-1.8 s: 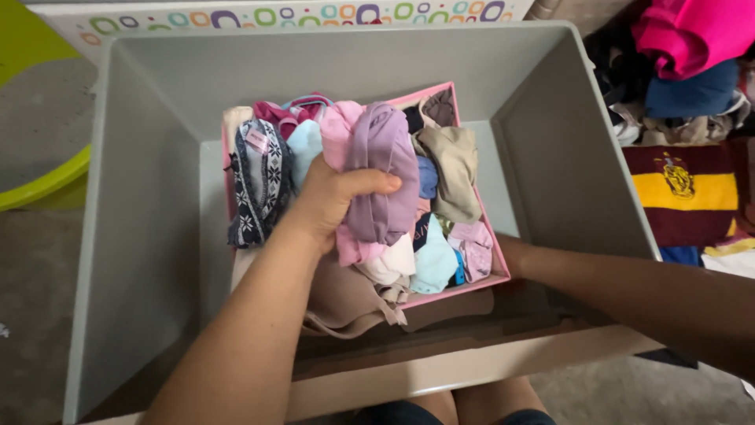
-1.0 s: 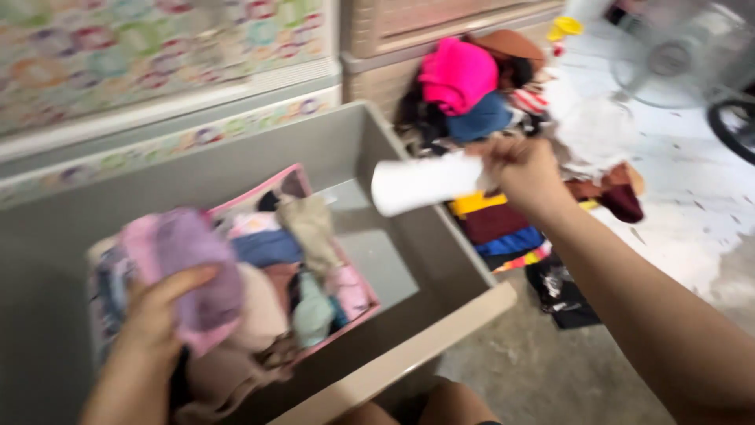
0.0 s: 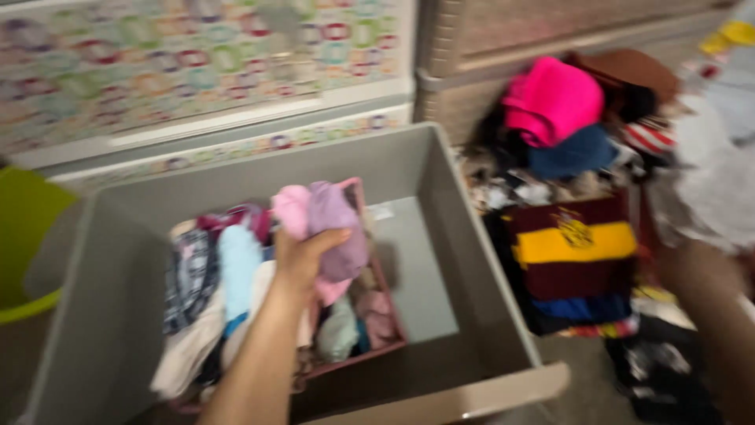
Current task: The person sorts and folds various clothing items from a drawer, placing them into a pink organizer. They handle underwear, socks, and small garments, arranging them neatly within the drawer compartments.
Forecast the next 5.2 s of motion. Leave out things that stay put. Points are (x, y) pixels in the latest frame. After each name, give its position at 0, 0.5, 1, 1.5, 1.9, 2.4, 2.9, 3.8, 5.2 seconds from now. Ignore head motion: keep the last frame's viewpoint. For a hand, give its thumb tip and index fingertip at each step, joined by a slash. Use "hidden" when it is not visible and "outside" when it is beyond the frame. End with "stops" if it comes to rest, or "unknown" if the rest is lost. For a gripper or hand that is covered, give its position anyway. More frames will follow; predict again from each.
purple folded underwear: (339, 224) (323, 197) (365, 215) (389, 225) (363, 263) (363, 263) (363, 263) hidden hidden
pink underwear with black bow: (295, 215) (278, 240) (397, 232) (339, 275) stops
khaki underwear: (343, 247) (343, 247) (343, 247) (304, 254) (293, 219) (347, 213) (371, 235) (253, 318) (253, 318)
light pink lettered underwear: (376, 316) (376, 316) (376, 316) (376, 316) (376, 316) (376, 316) (376, 316) (327, 309) (337, 286)
slate blue underwear: (300, 267) (300, 267) (300, 267) (300, 267) (300, 267) (300, 267) (300, 267) (300, 267) (247, 235)
left hand: (343, 236)/(334, 209) (296, 202)/(344, 193) (374, 290)/(377, 285) (298, 247)/(276, 235) (307, 214)/(303, 203) (306, 181)/(312, 192) (250, 212)/(252, 205) (253, 230)/(250, 233) (274, 231)/(265, 212)
right hand: (651, 261)/(667, 262) (327, 251)/(342, 160) (410, 232)/(437, 186) (400, 242)/(399, 201) (363, 212)/(361, 202) (366, 194)/(365, 192) (394, 211)/(395, 208) (337, 304)/(328, 288) (363, 221)/(357, 216)

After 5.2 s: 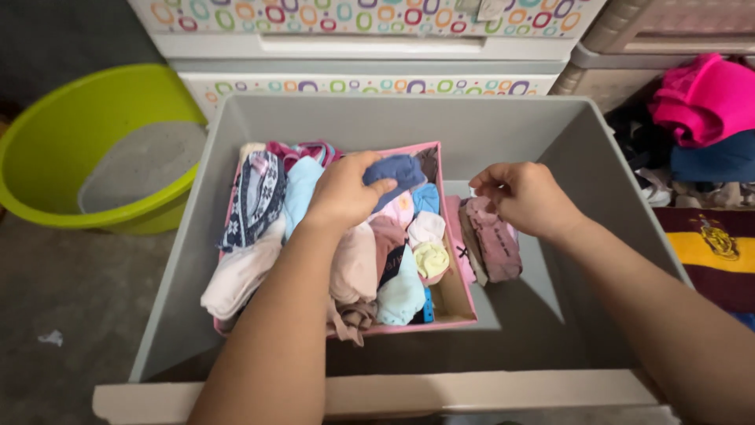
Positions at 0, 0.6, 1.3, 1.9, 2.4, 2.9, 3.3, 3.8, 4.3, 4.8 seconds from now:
slate blue underwear: (395, 175) (465, 152) (512, 146) (430, 194) (403, 140) (447, 185) (426, 197) (417, 240) (430, 222) (408, 222)
cream underwear: (355, 262) (355, 262) (355, 262) (358, 197) (417, 125) (433, 101) (401, 124) (401, 225) (417, 209) (416, 236)
navy snowflake underwear: (254, 198) (254, 198) (254, 198) (254, 198) (254, 198) (244, 157) (231, 112) (400, 159) (404, 147) (385, 172)
light blue underwear: (300, 191) (300, 191) (300, 191) (300, 191) (300, 191) (300, 191) (300, 191) (300, 191) (286, 172) (327, 151)
left hand: (395, 183)/(385, 164) (356, 126)/(363, 133) (254, 159)/(234, 160) (237, 145)/(230, 130) (217, 132)/(208, 100) (266, 178)/(237, 153) (254, 130)/(225, 110) (400, 210)/(401, 172) (293, 169)/(271, 170) (302, 177)/(332, 152)
right hand: (487, 192)/(478, 186) (472, 173)/(463, 146) (503, 148)/(488, 136) (384, 184)/(402, 189) (445, 138)/(424, 131) (452, 122)/(432, 102) (415, 146)/(454, 62) (385, 165)/(389, 162) (399, 151)/(404, 128) (391, 174)/(358, 158)

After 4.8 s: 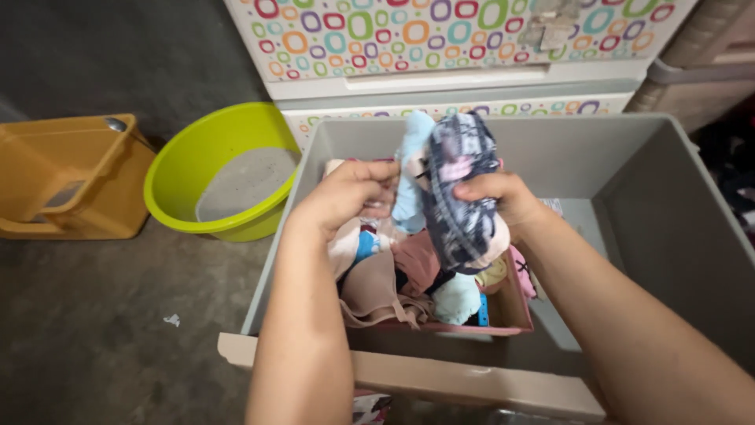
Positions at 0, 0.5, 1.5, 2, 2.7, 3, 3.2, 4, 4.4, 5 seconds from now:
slate blue underwear: (479, 237) (457, 236) (489, 212) (470, 221) hidden hidden hidden (644, 209) (628, 255) (609, 311)
cream underwear: (495, 240) (494, 229) (533, 195) (484, 186) hidden hidden hidden (638, 175) (675, 265) (604, 285)
navy snowflake underwear: (462, 189) (481, 162) (543, 120) (481, 116) (512, 82) (524, 69) (531, 61) (587, 115) (599, 250) (548, 286)
light blue underwear: (412, 171) (423, 160) (505, 97) hidden hidden hidden (527, 52) (642, 50) (604, 139) (567, 224)
cream underwear: (343, 250) (329, 209) (472, 137) hidden hidden hidden hidden hidden hidden hidden
beige bra: (375, 290) (375, 290) (384, 290) (290, 23) outside outside outside stops
left hand: (385, 194)/(411, 172) (346, 207)/(319, 201) (371, 324)/(367, 251) (231, 65)/outside outside outside outside (437, 151)/(430, 141) (475, 180)/(468, 172) (477, 178)/(479, 172)
right hand: (465, 191)/(435, 178) (484, 160)/(461, 160) (541, 114)/(513, 116) (464, 118)/(452, 109) (510, 130)/(499, 110) (513, 129)/(509, 108) (516, 121)/(523, 98) (575, 129)/(618, 57) (597, 251)/(586, 219) (540, 284)/(536, 237)

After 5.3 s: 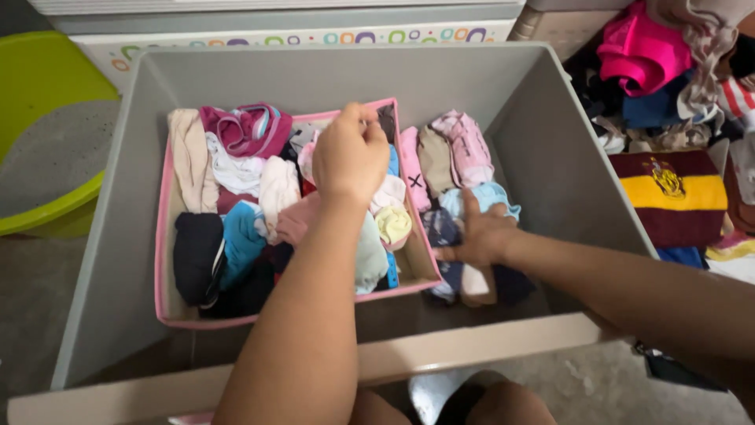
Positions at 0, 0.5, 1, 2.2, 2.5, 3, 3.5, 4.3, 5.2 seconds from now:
dusty pink underwear with navy waistband: (297, 222) (297, 222) (290, 183) (478, 255) (453, 264) stops
black underwear with pale stripe: (198, 257) (198, 257) hidden (210, 289) (255, 200) (440, 204) (451, 247) stops
turquoise underwear with white band: (242, 238) (242, 238) (242, 238) (242, 238) (242, 238) (261, 236) (227, 195) (92, 95) (150, 118)
white underwear with orange print: (278, 191) (278, 191) (278, 191) (278, 191) (278, 191) (278, 191) (278, 191) (297, 156) (514, 50)
left hand: (370, 126)/(370, 120) (157, 152)/(164, 154) (225, 169)/(229, 165) (240, 255)/(218, 235) (271, 183)/(273, 167) (262, 274)/(247, 240) (243, 172)/(215, 157) (96, 90)/(103, 72) (96, 94)/(137, 91)
right hand: (436, 258)/(469, 189) (387, 204)/(376, 193) (337, 179)/(330, 156) (471, 238)/(503, 196) (466, 200)/(491, 147) (445, 199)/(468, 157) (452, 218)/(476, 176) (330, 180)/(292, 158) (500, 56)/(512, 50)

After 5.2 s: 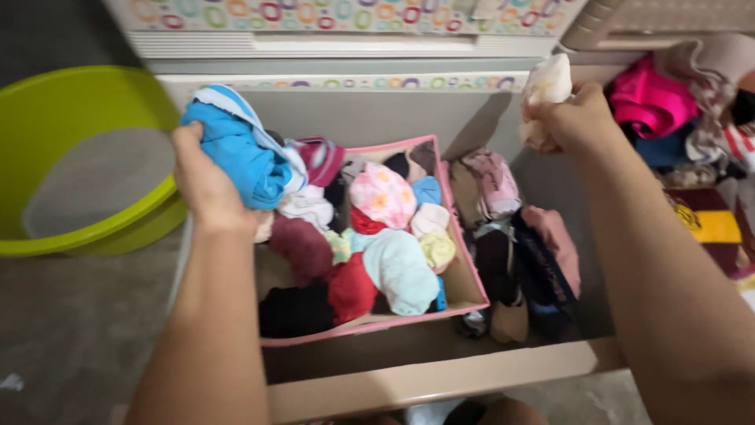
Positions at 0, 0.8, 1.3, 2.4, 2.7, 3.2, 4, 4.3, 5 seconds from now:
turquoise underwear with white band: (242, 148) (368, 175) (508, 198) (496, 309) stops
white underwear with orange print: (545, 102) (523, 185) stops
mint green underwear: (399, 270) (399, 270) (399, 270) (422, 234) (454, 197) (526, 245) (530, 253) (530, 253) hidden
red underwear: (350, 289) (350, 289) (350, 289) (350, 289) (355, 296) (354, 281) (558, 233) (570, 261) (578, 283)
black underwear: (295, 309) (295, 309) (295, 309) (295, 309) (295, 309) (295, 309) (319, 308) (313, 308) (395, 217)
left hand: (192, 125)/(219, 123) (334, 161)/(336, 150) (306, 162)/(307, 161) (349, 269)/(319, 252) (370, 304)/(347, 266) (354, 263)/(342, 261) (334, 299)/(290, 285) (317, 312)/(299, 299) (352, 168)/(380, 168)
right hand: (529, 105)/(538, 101) (417, 193)/(425, 140) (504, 191)/(510, 160) (433, 238)/(411, 232) (468, 192)/(434, 186) (521, 254)/(530, 221) (557, 251)/(588, 256) (560, 265)/(602, 255) (415, 212)/(395, 192)

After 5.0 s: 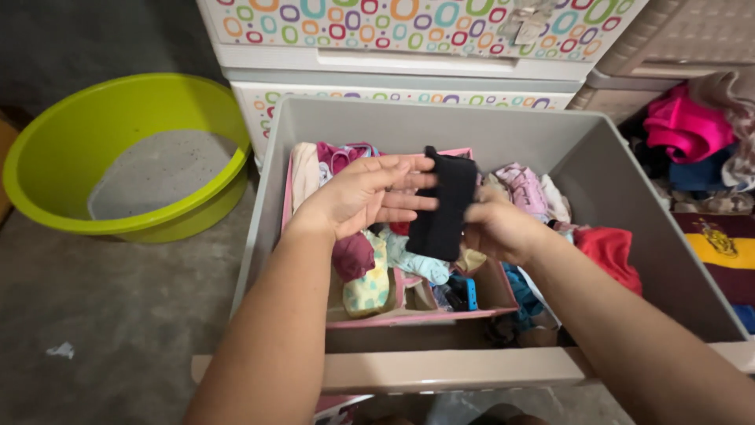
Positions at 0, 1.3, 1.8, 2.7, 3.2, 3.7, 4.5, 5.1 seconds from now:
black underwear: (442, 205) hidden (548, 253) stops
maroon underwear: (353, 255) (426, 219) (572, 140) (572, 179) stops
yellow underwear with green spots: (367, 281) (367, 281) (359, 261) (473, 174) (525, 150) (510, 180) stops
aqua patterned underwear: (416, 262) (416, 262) (416, 262) (416, 262) (416, 262) (416, 262) (547, 166) (554, 174)
pink floral underwear: (422, 194) (422, 194) (422, 194) (422, 194) (422, 194) (422, 194) (422, 194) (435, 170)
left hand: (402, 164)/(425, 168) (410, 241)/(422, 231) (381, 273)/(351, 264) (402, 180)/(418, 173) (359, 174)/(369, 165) (364, 182)/(376, 174) (391, 212)/(407, 182) (365, 179)/(380, 155)
right hand: (453, 210)/(434, 193) (431, 228)/(428, 210) (561, 141)/(566, 138) (465, 184)/(448, 168) (525, 152)/(519, 151) (462, 209)/(452, 201) (550, 182)/(546, 162) (427, 205)/(445, 175)

